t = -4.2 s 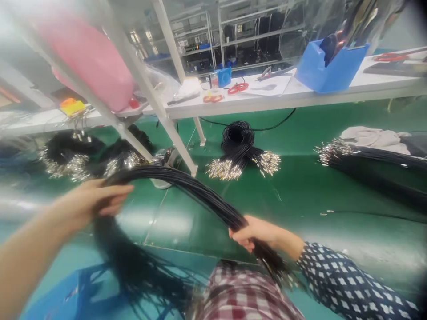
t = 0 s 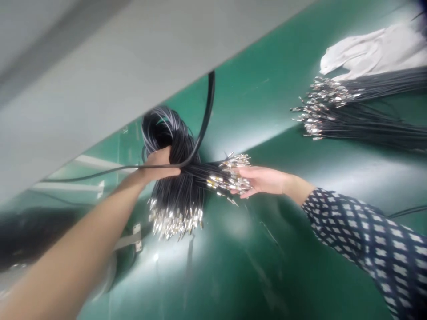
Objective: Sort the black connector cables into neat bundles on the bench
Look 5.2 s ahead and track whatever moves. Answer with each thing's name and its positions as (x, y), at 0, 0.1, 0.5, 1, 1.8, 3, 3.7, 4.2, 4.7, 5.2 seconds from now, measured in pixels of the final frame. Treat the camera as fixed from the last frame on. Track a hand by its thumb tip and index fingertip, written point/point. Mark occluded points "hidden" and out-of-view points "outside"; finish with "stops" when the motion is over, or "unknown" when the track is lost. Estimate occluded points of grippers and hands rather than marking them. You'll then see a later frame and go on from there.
bundle of black connector cables: (179, 164) (178, 165) (176, 164) (180, 166) (192, 162) (201, 161) (193, 161) (198, 159) (200, 158) (203, 157)
right hand: (236, 172)/(226, 175) (236, 180)/(227, 177) (236, 179)/(229, 178) (236, 191)/(230, 186) (266, 208)/(259, 208) (269, 207)/(262, 208) (268, 207)/(262, 209) (268, 207)/(262, 209) (265, 181)/(259, 181) (238, 147)/(238, 152)

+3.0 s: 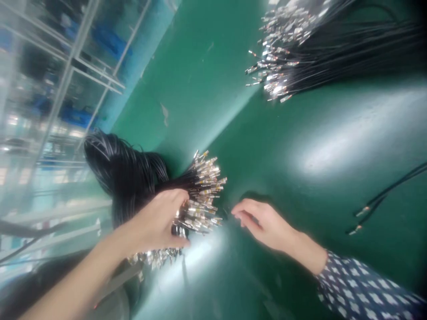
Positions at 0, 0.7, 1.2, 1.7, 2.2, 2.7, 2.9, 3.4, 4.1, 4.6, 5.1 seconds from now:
bundle of black connector cables: (141, 187) (142, 186) (139, 184) (137, 184) (137, 183) (146, 171) stops
left hand: (181, 227)/(190, 204) (198, 176)/(192, 171) (187, 165)/(180, 164) (184, 163)/(184, 167) (185, 161)/(188, 162) (190, 155)/(191, 163) (192, 156)/(193, 163) (194, 155)/(194, 162) (198, 159)/(195, 160) (196, 159)/(197, 158) (192, 157)/(194, 162)
right hand: (242, 214)/(235, 217) (240, 214)/(234, 219) (240, 214)/(233, 219) (225, 184)/(222, 185) (186, 151)/(189, 156) (182, 151)/(192, 156) (184, 150)/(194, 156) (192, 150)/(199, 157) stops

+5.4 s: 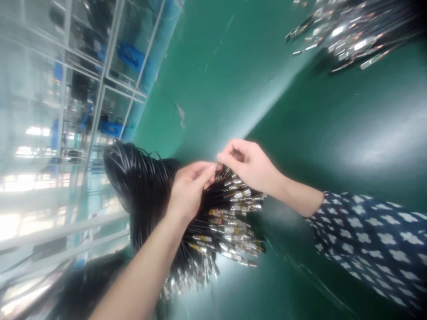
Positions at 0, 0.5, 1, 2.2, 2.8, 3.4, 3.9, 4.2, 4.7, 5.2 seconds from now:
bundle of black connector cables: (157, 196) (157, 192) (157, 193) (158, 194) (157, 201) (161, 200) (156, 179) (165, 189) (175, 187) (177, 188)
left hand: (218, 166)/(218, 174) (230, 202)/(223, 170) (219, 204)/(218, 200) (223, 239)/(223, 224) (216, 256)/(216, 238) (215, 256)/(215, 223) (197, 186)/(199, 175) (196, 182)/(198, 169) (198, 168)/(199, 163) (198, 176)/(202, 169)
right hand: (216, 156)/(223, 163) (245, 127)/(243, 135) (251, 125)/(253, 133) (250, 126)/(255, 133) (247, 131)/(254, 139) (247, 149)/(253, 154) (248, 158)/(251, 160) (250, 156)/(250, 154) (250, 159)/(248, 153) (250, 160)/(249, 155)

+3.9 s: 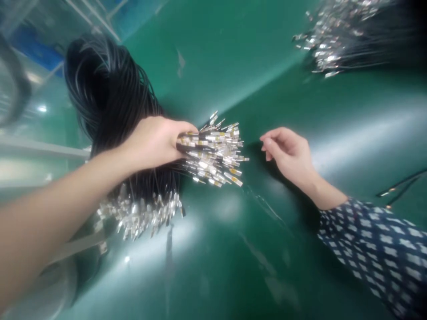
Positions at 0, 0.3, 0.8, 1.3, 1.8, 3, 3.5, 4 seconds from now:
bundle of black connector cables: (127, 120) (136, 138) (150, 142) (152, 144) (153, 140) (151, 137) stops
left hand: (191, 148)/(194, 138) (194, 142)/(194, 131) (196, 129)/(197, 125) (195, 138)/(199, 133) (196, 130)/(200, 128) outside unknown
right hand: (263, 140)/(263, 143) (267, 138)/(265, 136) (262, 141)/(263, 135) (261, 143)/(261, 137) (260, 142)/(258, 139) (270, 237)/(269, 233) (140, 240)/(159, 218) (148, 244)/(165, 232)

